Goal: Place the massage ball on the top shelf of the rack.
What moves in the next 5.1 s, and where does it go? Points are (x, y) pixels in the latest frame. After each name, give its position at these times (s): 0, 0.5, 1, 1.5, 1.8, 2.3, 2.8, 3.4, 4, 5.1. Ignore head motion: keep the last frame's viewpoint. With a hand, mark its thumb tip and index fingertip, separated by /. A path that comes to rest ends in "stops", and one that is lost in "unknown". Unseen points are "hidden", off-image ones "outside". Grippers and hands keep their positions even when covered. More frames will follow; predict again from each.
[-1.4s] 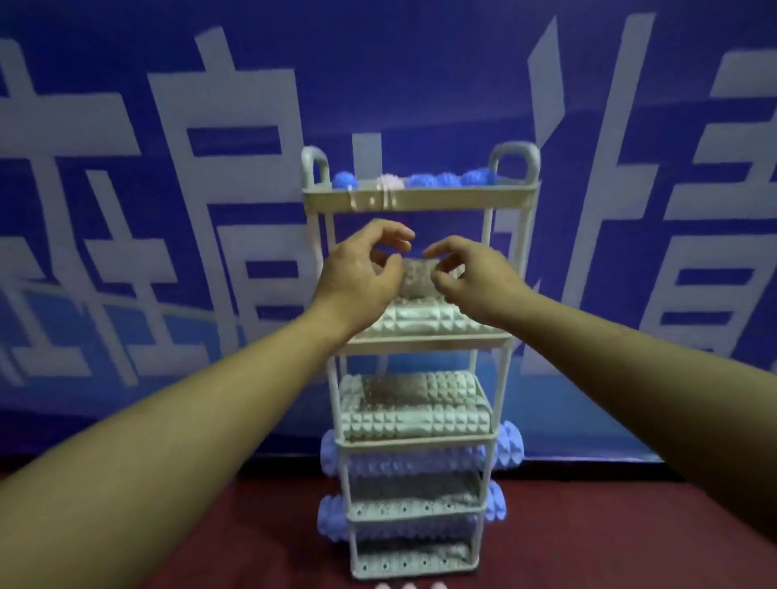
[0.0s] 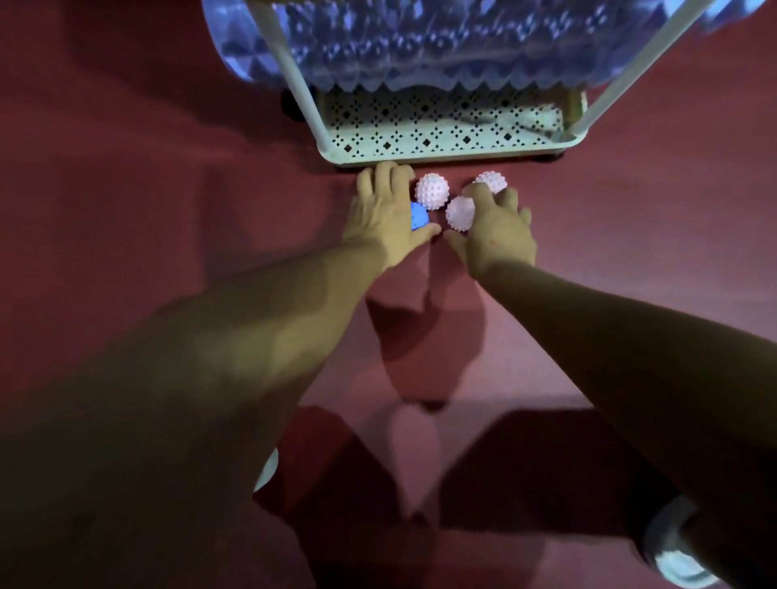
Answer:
blue spiky massage ball: (416, 216) (395, 265) hidden hidden hidden hidden hidden hidden hidden hidden
pink spiky massage ball: (461, 214) (477, 233) hidden hidden hidden hidden hidden hidden hidden hidden
pink spiky massage ball: (489, 186) (489, 186) (489, 186) (489, 186) (489, 186) (489, 186) (489, 186) (489, 186) (489, 186) (499, 202)
left hand: (436, 230)/(402, 178) (416, 281)/(396, 245) unknown
right hand: (453, 230)/(468, 193) (469, 254)/(485, 216) unknown

